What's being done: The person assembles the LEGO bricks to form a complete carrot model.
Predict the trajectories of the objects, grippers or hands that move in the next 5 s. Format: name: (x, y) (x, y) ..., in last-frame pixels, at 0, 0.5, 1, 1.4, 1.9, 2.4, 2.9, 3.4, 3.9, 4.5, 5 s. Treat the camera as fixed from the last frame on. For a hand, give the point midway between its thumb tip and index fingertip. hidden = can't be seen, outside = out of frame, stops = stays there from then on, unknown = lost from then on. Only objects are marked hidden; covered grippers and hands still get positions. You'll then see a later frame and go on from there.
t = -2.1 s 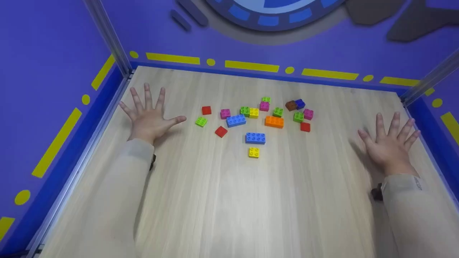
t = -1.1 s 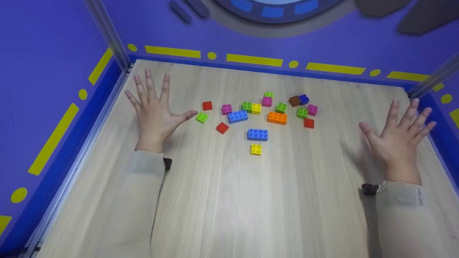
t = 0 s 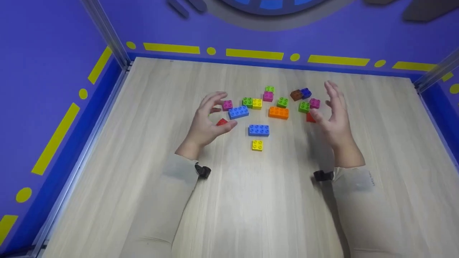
long blue LEGO brick: (259, 130) (259, 130) (259, 130) (259, 130) (259, 130) (260, 130) (260, 139) (262, 141) stops
left hand: (235, 110) (249, 127) (256, 141) (257, 146) (257, 147) (258, 147) (257, 148) (257, 146) (258, 147) stops
right hand: (319, 98) (293, 109) (274, 122) (268, 132) (268, 135) (269, 134) (268, 144) (269, 146) (267, 149) (266, 149) (264, 148)

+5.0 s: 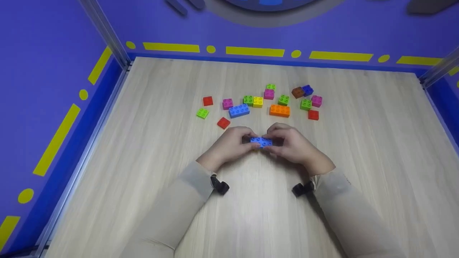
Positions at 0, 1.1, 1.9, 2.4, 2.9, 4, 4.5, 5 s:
long blue LEGO brick: (239, 110) (239, 110) (240, 110) (241, 111) (241, 111) (245, 123) (249, 132) (250, 135)
left hand: (262, 145) (261, 145) (246, 110) (243, 115) (243, 115) (249, 127) (253, 135) (257, 139)

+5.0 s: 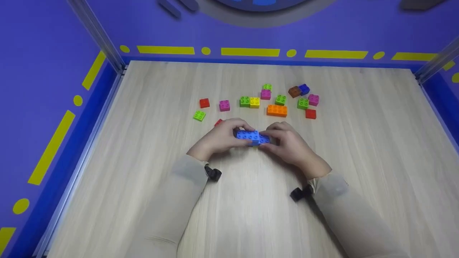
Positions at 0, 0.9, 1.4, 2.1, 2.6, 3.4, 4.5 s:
long orange LEGO brick: (277, 110) (277, 110) (277, 110) (277, 110) (276, 111) (275, 116) (270, 132)
right hand: (262, 143) (262, 143) (264, 139) (286, 116) (285, 117) (283, 121) (276, 133)

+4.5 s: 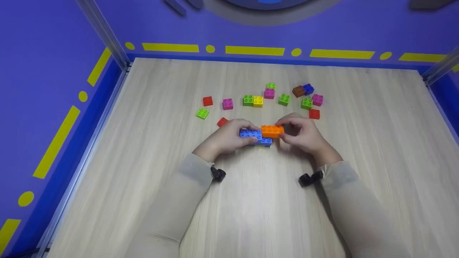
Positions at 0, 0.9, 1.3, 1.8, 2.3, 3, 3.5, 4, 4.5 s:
pink square LEGO brick: (227, 104) (227, 104) (227, 104) (227, 104) (227, 104) (228, 104) (230, 104) (242, 109) (249, 119)
left hand: (261, 138) (261, 138) (262, 138) (258, 133) (239, 112) (232, 106) (234, 107) (246, 111) (253, 122)
right hand: (279, 133) (270, 139) stops

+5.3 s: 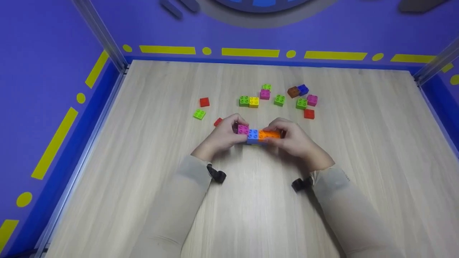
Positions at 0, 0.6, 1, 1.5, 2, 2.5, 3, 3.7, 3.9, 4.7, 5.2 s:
pink square LEGO brick: (312, 100) (312, 100) (312, 100) (312, 100) (312, 100) (312, 100) (312, 100) (315, 99) (314, 102) (296, 118) (281, 131)
right hand: (266, 138) (266, 138) (266, 138) (266, 138) (265, 138) (303, 108) (317, 101) (320, 102) (318, 104) (299, 121) (283, 134)

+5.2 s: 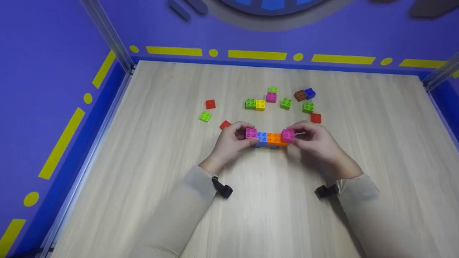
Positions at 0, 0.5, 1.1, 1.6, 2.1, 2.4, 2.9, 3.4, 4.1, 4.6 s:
left hand: (259, 137) (259, 136) (259, 136) (259, 136) (260, 137) (260, 137) (251, 113) (254, 105) stops

